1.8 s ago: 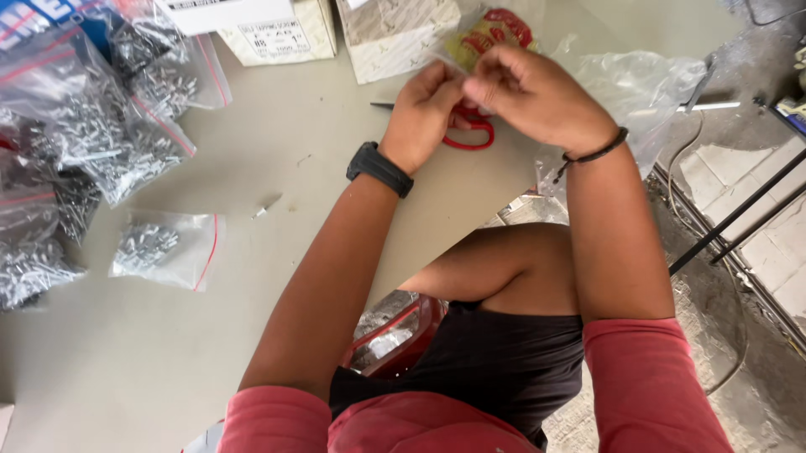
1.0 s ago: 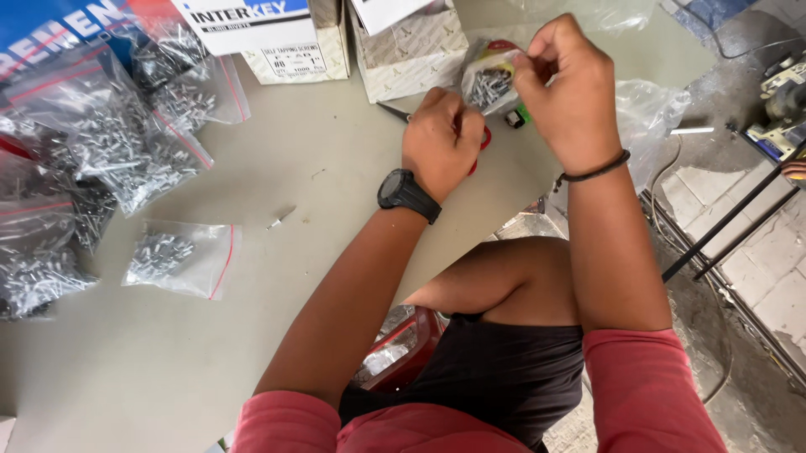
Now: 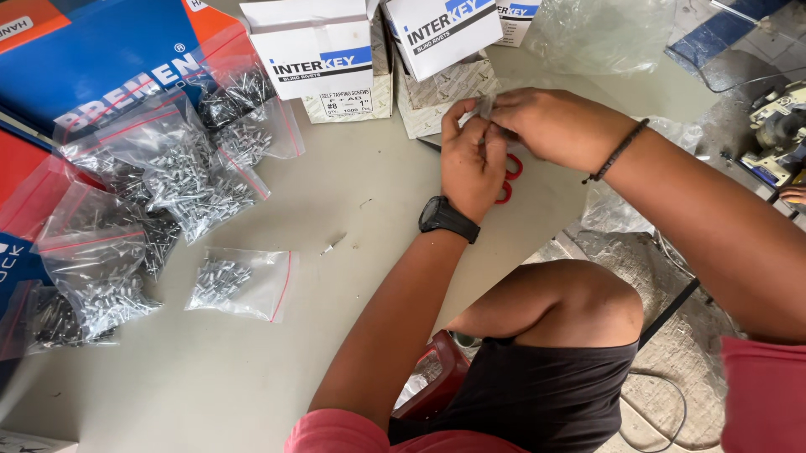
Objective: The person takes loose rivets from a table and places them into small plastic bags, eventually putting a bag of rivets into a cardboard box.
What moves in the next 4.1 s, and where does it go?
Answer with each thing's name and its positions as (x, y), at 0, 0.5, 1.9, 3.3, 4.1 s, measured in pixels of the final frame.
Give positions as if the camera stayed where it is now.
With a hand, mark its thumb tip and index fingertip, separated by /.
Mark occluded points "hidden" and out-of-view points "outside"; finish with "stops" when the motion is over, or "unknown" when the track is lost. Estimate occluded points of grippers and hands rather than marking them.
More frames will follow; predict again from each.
yellow and red packet of rivets: (491, 108) (494, 106) (516, 105) (513, 136) (508, 125)
handful of loose silver rivets: hidden hidden hidden (483, 104) (343, 222)
left hand: (488, 128)/(493, 132) (491, 128)/(492, 134) (479, 120)/(459, 84) (451, 115)/(458, 86) (324, 190)/(340, 171)
right hand: (508, 126)/(501, 130) (509, 126)/(513, 128) (474, 136)/(481, 132) (474, 118)/(474, 113) (337, 206)/(332, 191)

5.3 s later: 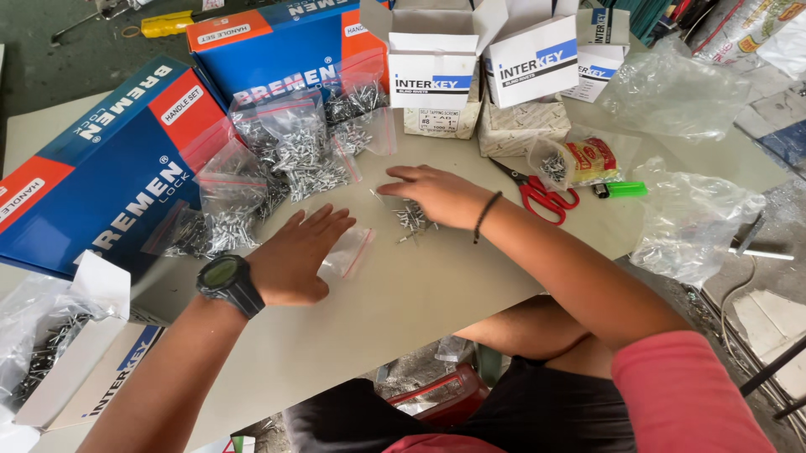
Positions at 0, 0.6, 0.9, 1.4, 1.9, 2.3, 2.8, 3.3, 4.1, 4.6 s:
small clear zip bag of rivets: (345, 253) (349, 237) (342, 235) (334, 227) (333, 230) (328, 220) (326, 218) (325, 217) (310, 212) (313, 216)
left hand: (312, 281)/(352, 221) (352, 254)/(346, 217) (352, 257)/(342, 197) (363, 253)/(341, 203) (357, 242)/(336, 212) (349, 227)/(327, 202) (348, 227)/(327, 202) (350, 229)/(328, 201) (329, 217)/(310, 191) (333, 224)/(314, 195)
right hand: (421, 194)/(382, 191) (407, 202)/(401, 190) (400, 239)/(400, 235) (402, 202)/(398, 195) (341, 216)/(336, 205) (411, 213)/(410, 197) (412, 188)/(406, 183) (361, 191)/(354, 184) (390, 209)/(397, 209) (363, 176)/(361, 165)

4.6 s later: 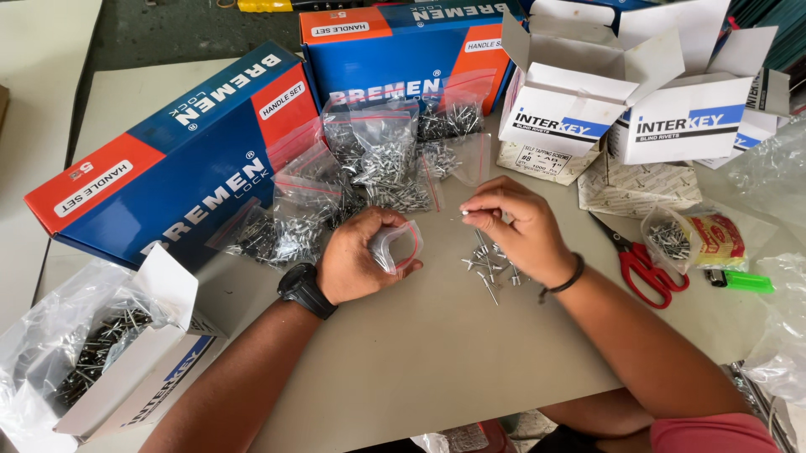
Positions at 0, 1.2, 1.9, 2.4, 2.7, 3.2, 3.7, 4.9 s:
small clear zip bag of rivets: (395, 248) (400, 248) (390, 237) (389, 235) (388, 234) (381, 227) (376, 227) (393, 239)
single silver rivet: hidden hidden (413, 258) (413, 258) (413, 258) (412, 254) (390, 203) hidden
left hand: (417, 263)/(403, 227) (418, 258)/(406, 229) (412, 245)/(394, 221) (411, 245)/(394, 221) (413, 246)/(395, 215) (405, 241)/(389, 213) (407, 240)/(390, 213) (413, 252)/(399, 223)
right hand: (463, 218)/(464, 205) (477, 242)/(482, 246) (427, 229)/(439, 230) (437, 210)/(432, 201) (411, 212)/(407, 205) (415, 255)/(420, 259) (401, 210)/(404, 197) (472, 219)/(466, 218)

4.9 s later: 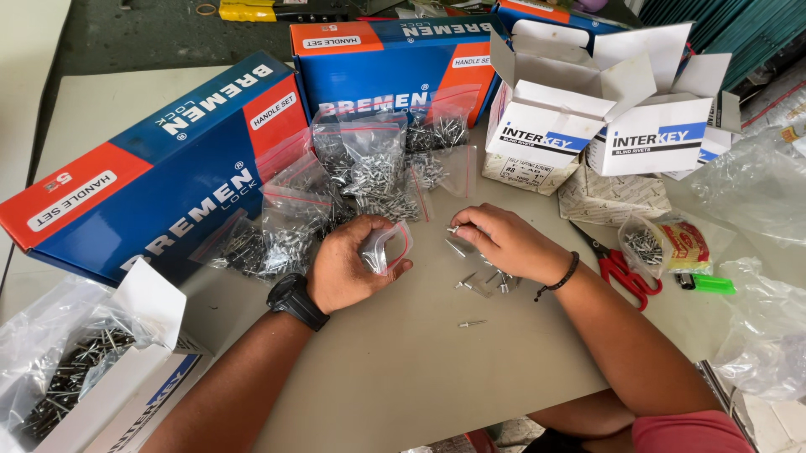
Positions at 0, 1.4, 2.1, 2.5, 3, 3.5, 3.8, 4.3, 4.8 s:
right hand: (462, 228)/(456, 227) (456, 229)/(452, 224) (417, 211)/(415, 198) (466, 268)/(464, 259) (470, 288)/(477, 284) (392, 249)/(394, 249) (474, 324)/(470, 307) (543, 258)/(542, 240) (539, 254)/(538, 250)

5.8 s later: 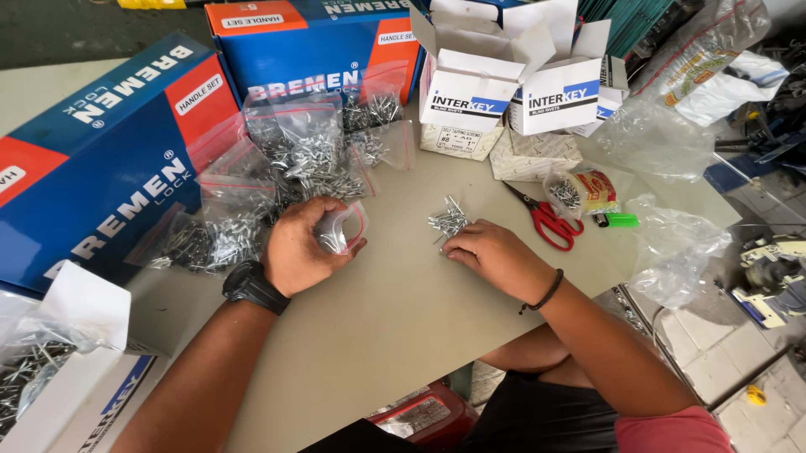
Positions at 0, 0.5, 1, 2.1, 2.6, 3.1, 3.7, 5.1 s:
right hand: (447, 255)/(444, 253) (460, 245)/(454, 246) (370, 205)/(359, 200) (454, 244)/(454, 240) (374, 219)/(367, 215) (468, 236)/(461, 231) (450, 232)/(459, 233) (460, 263)/(459, 260)

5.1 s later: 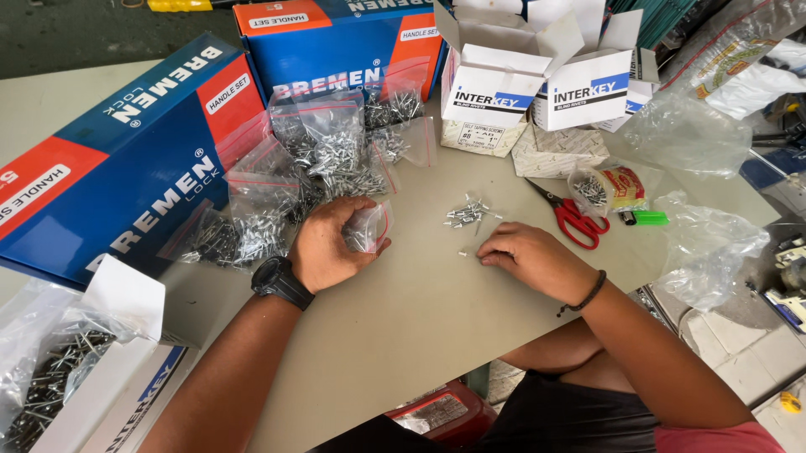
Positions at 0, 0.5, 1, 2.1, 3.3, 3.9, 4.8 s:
right hand: (480, 261)/(479, 258) (486, 233)/(491, 230) (472, 234)/(474, 229) (498, 212)/(496, 201) (459, 214)/(459, 212) (488, 200)/(481, 194) (496, 214)/(494, 209)

